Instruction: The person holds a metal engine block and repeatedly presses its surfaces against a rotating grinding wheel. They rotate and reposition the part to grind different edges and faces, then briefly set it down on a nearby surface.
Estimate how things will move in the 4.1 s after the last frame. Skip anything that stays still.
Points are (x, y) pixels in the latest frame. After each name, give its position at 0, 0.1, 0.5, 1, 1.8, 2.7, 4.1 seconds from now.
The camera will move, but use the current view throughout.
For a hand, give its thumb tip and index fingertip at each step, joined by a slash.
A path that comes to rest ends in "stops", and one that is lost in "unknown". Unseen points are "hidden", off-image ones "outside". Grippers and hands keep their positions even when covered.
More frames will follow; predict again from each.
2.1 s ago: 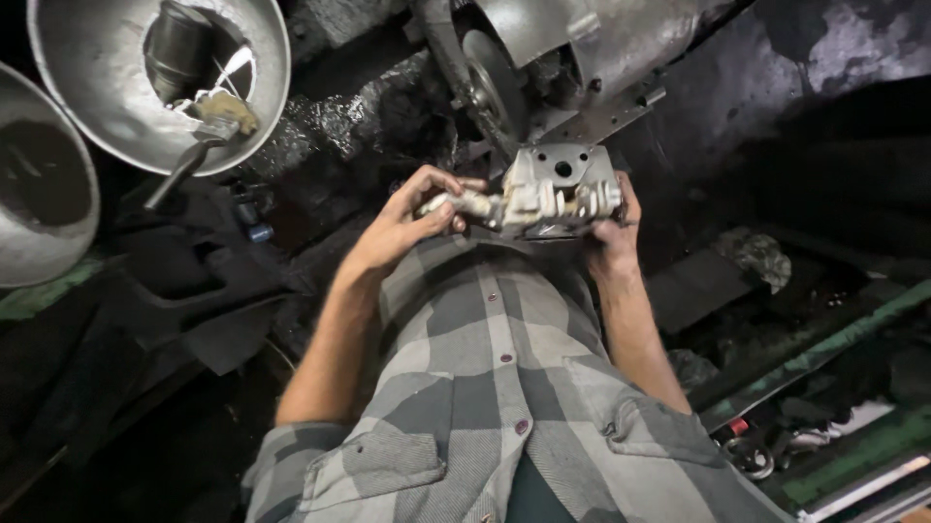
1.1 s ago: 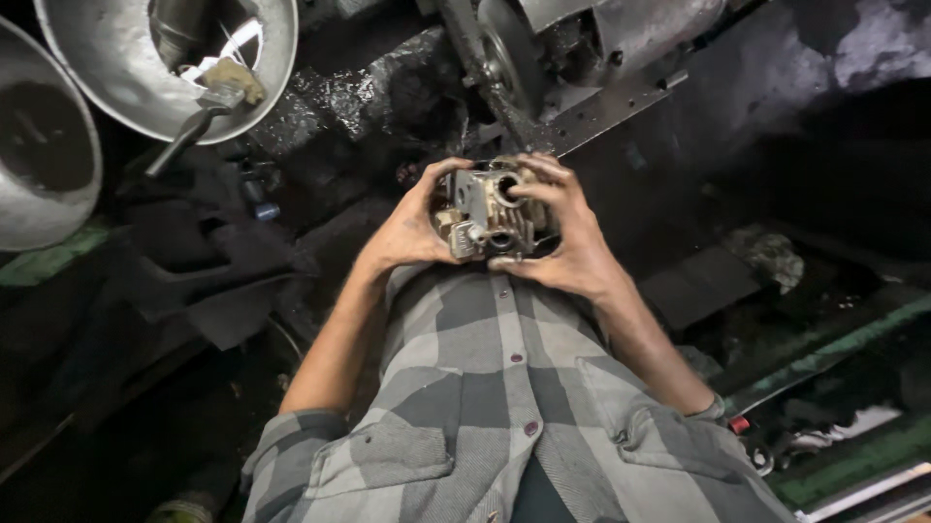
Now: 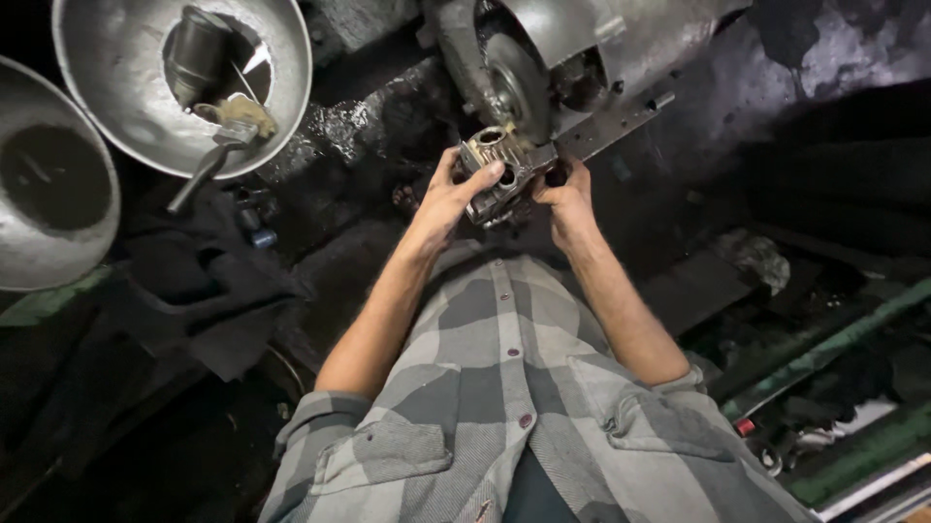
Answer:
finned metal engine cylinder head: (503, 174) (498, 171) (511, 175) (515, 174) (522, 180) (523, 185) (530, 161)
left hand: (496, 169)/(483, 150) (489, 160)/(479, 148) (514, 162)/(493, 145) (516, 162)/(496, 147) (529, 178)/(501, 143) (522, 199)/(490, 145) (534, 155)/(506, 136)
right hand: (533, 197)/(534, 151) (532, 191)/(543, 139) (547, 191)/(549, 154) (544, 189)/(544, 148) (545, 207)/(554, 151) (535, 225)/(553, 163) (552, 178)/(557, 148)

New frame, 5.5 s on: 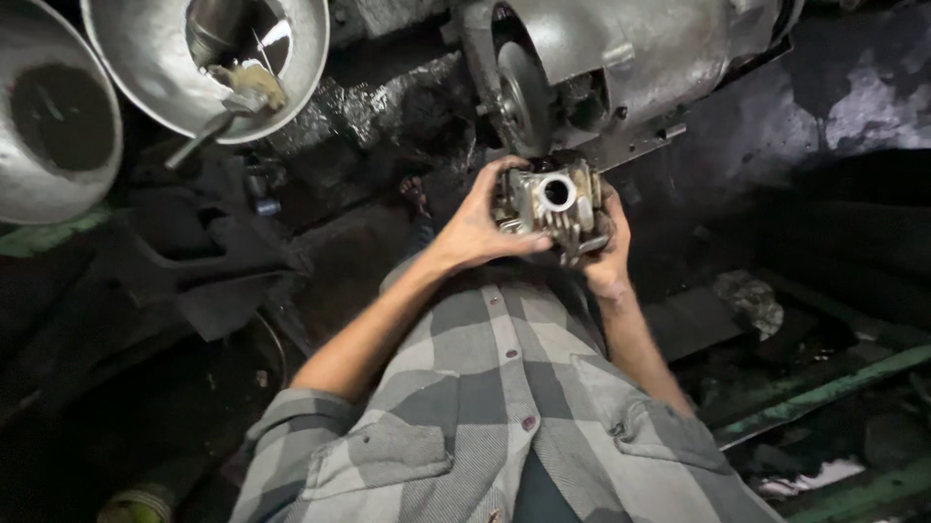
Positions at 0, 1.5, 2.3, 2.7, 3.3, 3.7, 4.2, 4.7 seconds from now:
finned metal engine cylinder head: (551, 208) (486, 171) (482, 167) (497, 189) (507, 234) (522, 206) (492, 215) (530, 228)
left hand: (545, 245)/(525, 161) (501, 195)/(448, 135) (496, 171)/(471, 126) (508, 189)/(497, 145) (486, 202)/(508, 194) (509, 198)/(530, 204) (467, 222)/(494, 169) (496, 300)/(494, 188)
right hand: (557, 250)/(588, 177) (534, 177)/(499, 152) (518, 175)/(518, 169) (538, 200)/(533, 183) (541, 230)/(547, 206) (540, 184)/(567, 185) (500, 220)/(519, 188) (545, 261)/(567, 217)

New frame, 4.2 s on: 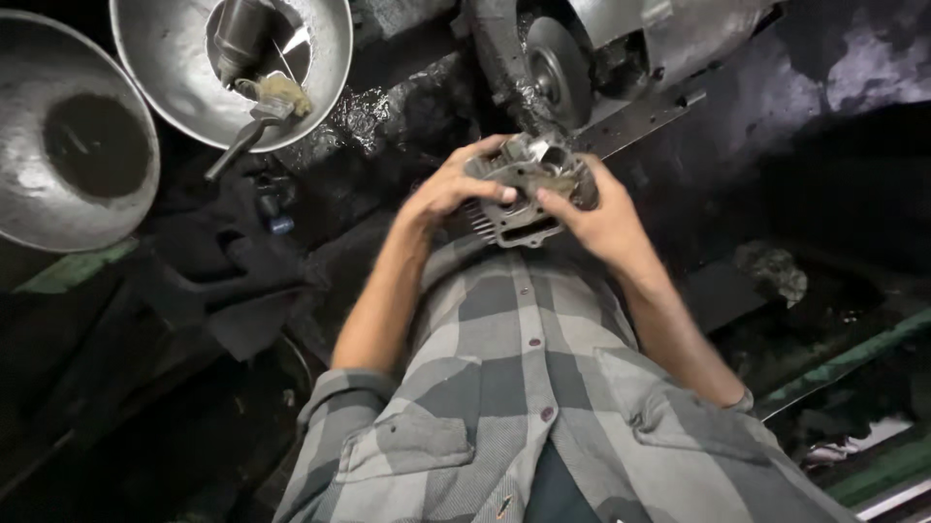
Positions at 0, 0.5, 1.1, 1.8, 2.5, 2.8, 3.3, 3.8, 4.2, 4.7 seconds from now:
finned metal engine cylinder head: (529, 190) (558, 206) (540, 198) (553, 188) (537, 190) (533, 187) (564, 197) (595, 211) (553, 211) (549, 185)
left hand: (508, 199)/(526, 148) (544, 272)/(530, 164) (530, 203)/(502, 182) (551, 181)/(514, 164) (533, 192)/(500, 175) (529, 187)/(495, 170) (561, 197)/(519, 165) (564, 226)/(558, 182) (543, 252)/(516, 176) (543, 193)/(508, 158)
right hand: (541, 193)/(553, 162) (576, 237)/(593, 192) (545, 175)/(543, 162) (566, 166)/(563, 158) (545, 171)/(542, 164) (542, 168)/(540, 158) (576, 176)/(579, 170) (644, 234)/(648, 164) (590, 192)/(552, 201) (592, 155)/(557, 171)

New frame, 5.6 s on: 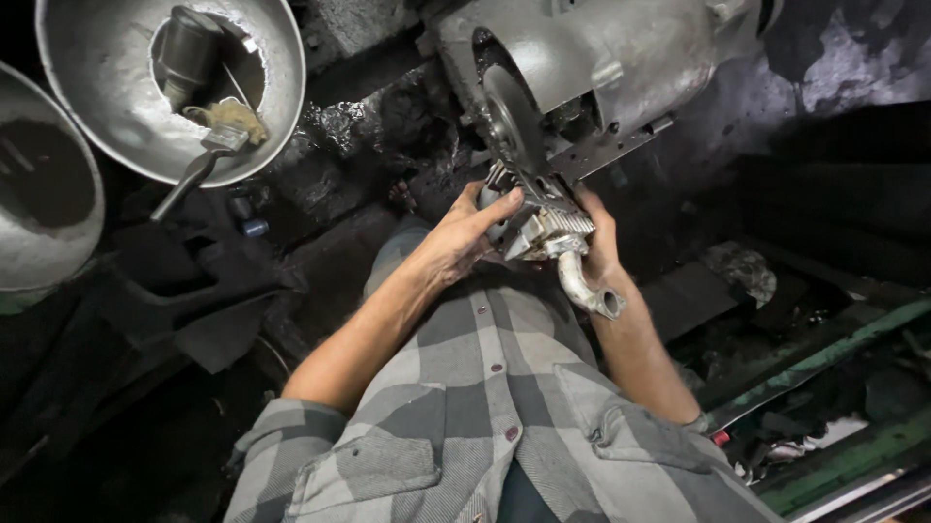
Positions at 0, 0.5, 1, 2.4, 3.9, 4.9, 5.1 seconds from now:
finned metal engine cylinder head: (535, 215) (504, 211) (530, 219) (513, 222) (583, 265) (579, 256) (550, 233)
left hand: (516, 192)/(503, 184) (483, 226)/(460, 184) (519, 212)/(493, 189) (495, 244)/(475, 185) (545, 332)/(546, 213) (562, 320)/(533, 211) (538, 271)/(505, 189)
right hand: (582, 186)/(544, 189) (571, 173)/(518, 184) (577, 199)/(545, 206) (564, 208)/(527, 214) (635, 277)/(604, 212) (627, 234)/(574, 236) (600, 202)/(549, 215)

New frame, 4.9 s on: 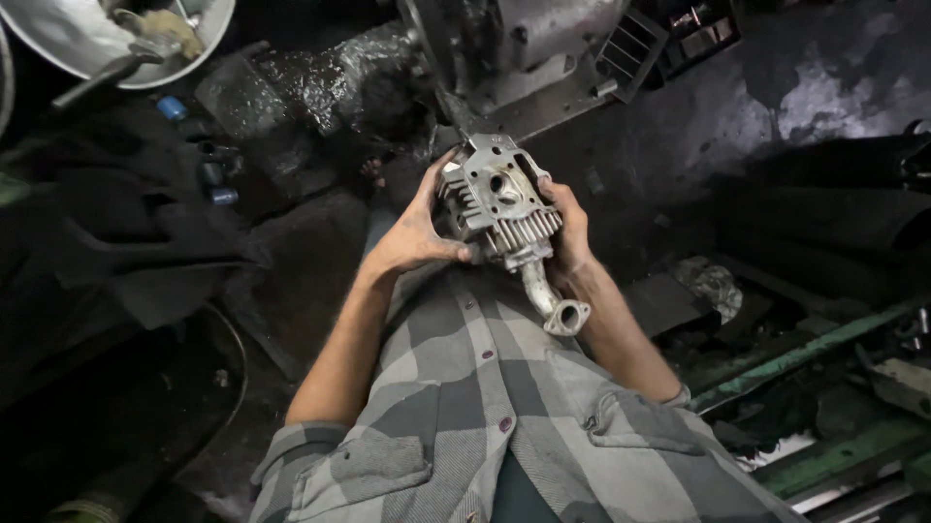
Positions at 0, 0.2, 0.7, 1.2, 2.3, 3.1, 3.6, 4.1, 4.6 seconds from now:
finned metal engine cylinder head: (499, 200) (470, 173) (442, 147) (447, 145) (450, 146) (462, 149) (486, 168) (531, 243) (466, 209)
left hand: (473, 260)/(458, 152) (453, 208)/(432, 129) (430, 153)/(408, 109) (434, 145)/(416, 109) (432, 151)/(424, 109) (440, 153)/(440, 112) (462, 168)/(467, 134) (463, 134)/(522, 164) (416, 154)/(453, 160)
right hand: (547, 179)/(499, 183) (519, 140)/(472, 155) (500, 123)/(469, 129) (504, 114)/(468, 120) (503, 112)/(470, 114) (515, 123)/(476, 125) (541, 141)/(494, 159) (600, 228)/(580, 215) (524, 239)/(518, 182)

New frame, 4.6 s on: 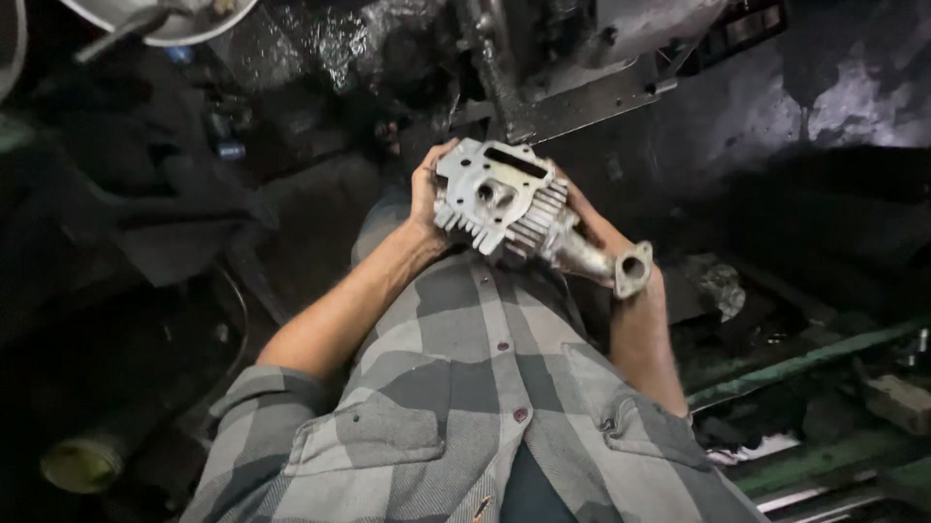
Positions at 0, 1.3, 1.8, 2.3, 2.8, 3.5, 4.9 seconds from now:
finned metal engine cylinder head: (499, 200) (502, 145) (495, 163) (484, 179) (495, 147) (500, 156) (493, 229)
left hand: (452, 138)/(491, 147) (471, 119)/(484, 99) (457, 152)/(466, 108) (450, 211)/(444, 130) (499, 163)/(431, 104) (499, 186)/(437, 121) (472, 268)/(436, 189)
right hand: (557, 237)/(555, 175) (540, 169)/(530, 149) (529, 196)/(528, 171) (554, 216)/(518, 182) (586, 154)/(529, 132) (582, 154)/(521, 139) (560, 247)/(527, 224)

